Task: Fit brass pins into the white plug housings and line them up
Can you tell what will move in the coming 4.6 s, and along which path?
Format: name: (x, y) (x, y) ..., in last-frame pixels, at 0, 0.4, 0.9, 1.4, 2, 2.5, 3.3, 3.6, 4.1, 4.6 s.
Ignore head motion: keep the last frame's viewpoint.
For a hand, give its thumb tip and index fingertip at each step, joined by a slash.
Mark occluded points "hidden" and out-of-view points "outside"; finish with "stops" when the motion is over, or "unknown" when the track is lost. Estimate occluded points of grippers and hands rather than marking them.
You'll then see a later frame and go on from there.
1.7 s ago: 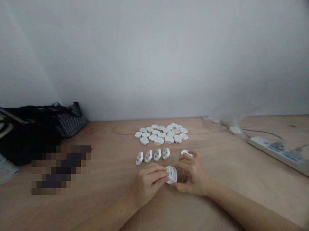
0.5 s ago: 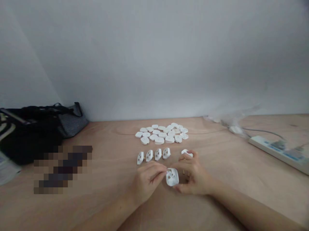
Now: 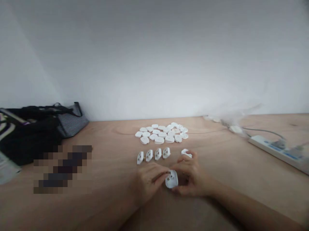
white plug housing: (171, 179) (172, 178) (169, 179) (168, 177) (168, 176) (169, 177) (169, 174) (170, 176) (176, 153) (175, 154)
small brass pin: hidden hidden hidden (179, 168) (174, 169) (171, 173) hidden hidden hidden hidden
left hand: (167, 174)/(170, 174) (171, 184)/(171, 167) (171, 189)/(171, 172) (168, 187)/(169, 172) (167, 184)/(168, 170) (170, 187)/(169, 170) (171, 185)/(170, 168) (173, 188)/(167, 169) (175, 199)/(180, 176) (175, 196)/(182, 179)
right hand: (174, 192)/(167, 174) (174, 190)/(168, 171) (175, 188)/(176, 171) (179, 166)/(184, 170) (176, 167)/(175, 170) (172, 172)/(171, 175) (175, 185)/(173, 156) (172, 194)/(168, 171) (176, 157)/(175, 147) (186, 155)/(183, 148)

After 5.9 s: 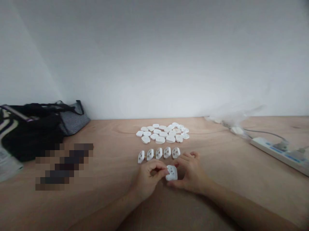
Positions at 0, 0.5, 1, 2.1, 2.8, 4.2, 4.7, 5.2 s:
small brass pin: hidden hidden hidden (182, 169) (171, 172) hidden hidden hidden
small brass pin: (188, 182) (188, 182) (188, 182) (188, 182) hidden (179, 166) (173, 171) (172, 170)
left hand: (168, 169)/(168, 172) (168, 173)/(170, 174) (172, 192)/(171, 167) (171, 184)/(171, 169) (172, 187)/(171, 172) (170, 181)/(170, 163) stops
right hand: (169, 186)/(173, 170) (167, 185)/(173, 170) (169, 195)/(171, 169) (183, 169)/(185, 172) (174, 172)/(173, 175) (180, 167)/(179, 170) (177, 172)/(176, 173) (175, 171)/(172, 170)

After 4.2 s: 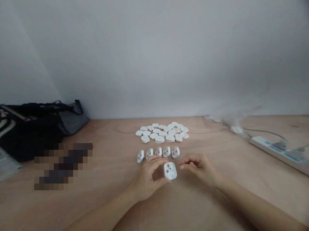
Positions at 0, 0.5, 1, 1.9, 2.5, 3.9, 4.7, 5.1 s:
white plug housing: (170, 171) (170, 171) (169, 171) (171, 170) (187, 148) (184, 151) stops
small brass pin: (179, 165) (173, 171) (172, 169) hidden hidden hidden hidden hidden
left hand: (170, 181)/(170, 163) (171, 182)/(169, 163) (171, 181)/(169, 164) (171, 181)/(170, 162) (173, 198)/(175, 168) unknown
right hand: (180, 166)/(179, 169) (177, 171)/(176, 172) (175, 171)/(172, 169) (174, 185)/(168, 164) (187, 152)/(186, 142) (178, 191)/(168, 171) unknown

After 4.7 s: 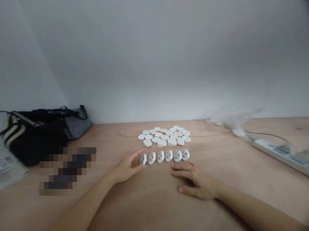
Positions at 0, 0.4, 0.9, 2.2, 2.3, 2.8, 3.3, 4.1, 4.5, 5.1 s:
white plug housing: (143, 160) (145, 158) (167, 174) (143, 161) stops
white plug housing: (152, 158) (152, 158) (152, 158) (152, 158) (152, 158) (156, 161) (172, 173) (162, 164) (153, 158) (153, 159)
left hand: (145, 165)/(147, 150) (147, 166)/(148, 152) (167, 184)/(165, 171) (145, 169)/(145, 154) (148, 168)/(148, 151) (160, 169)/(161, 154) (176, 184)/(175, 166) (164, 171)/(160, 156) (155, 163)/(156, 151) (161, 166)/(163, 149)

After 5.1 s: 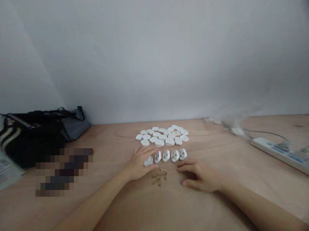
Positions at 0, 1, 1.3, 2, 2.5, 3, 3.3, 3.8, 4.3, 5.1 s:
white plug housing: (158, 157) (149, 178) (149, 176) (148, 177) (157, 156) (152, 174) (165, 180) (168, 178) (170, 175) (157, 159)
left hand: (158, 166)/(159, 150) (150, 186)/(152, 173) (149, 184)/(150, 175) (149, 186)/(149, 171) (160, 164)/(161, 150) (154, 183)/(156, 166) (165, 187)/(172, 172) (162, 179)/(165, 179) (156, 188)/(156, 168) (158, 169)/(157, 159)
right hand: (185, 186)/(177, 171) (185, 186)/(177, 172) (185, 187)/(177, 171) (185, 187)/(176, 171) (185, 186)/(177, 172) (173, 183)/(170, 170) (164, 182)/(161, 173) (166, 179)/(163, 172) (168, 176)/(167, 167) (178, 162)/(178, 154)

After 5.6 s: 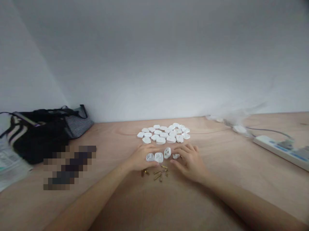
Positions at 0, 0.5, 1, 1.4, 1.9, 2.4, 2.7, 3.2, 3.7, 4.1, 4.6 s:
white plug housing: (167, 153) (166, 153) (176, 170) (173, 170) (172, 169) (176, 157) (167, 156) stops
white plug housing: (176, 155) (176, 155) (176, 155) (176, 155) (176, 155) (176, 155) (176, 155) (175, 154) (181, 167) (178, 172) (178, 170)
left hand: (159, 165)/(162, 151) (150, 164)/(154, 160) (147, 179)/(154, 179) (159, 166)/(163, 163) (161, 173)/(166, 170) (160, 174)/(163, 163) (160, 174)/(162, 163) (161, 174)/(163, 163) (159, 173)/(162, 162) (160, 174)/(163, 163) (162, 175)/(166, 169)
right hand: (173, 161)/(172, 155) (166, 159)/(164, 147) (178, 178)/(172, 164) (174, 182)/(172, 162) (173, 179)/(168, 162) (177, 162)/(174, 152) (168, 159)/(167, 152) (174, 161)/(170, 148) (186, 173)/(177, 158) (180, 181)/(171, 163) (182, 181)/(182, 172)

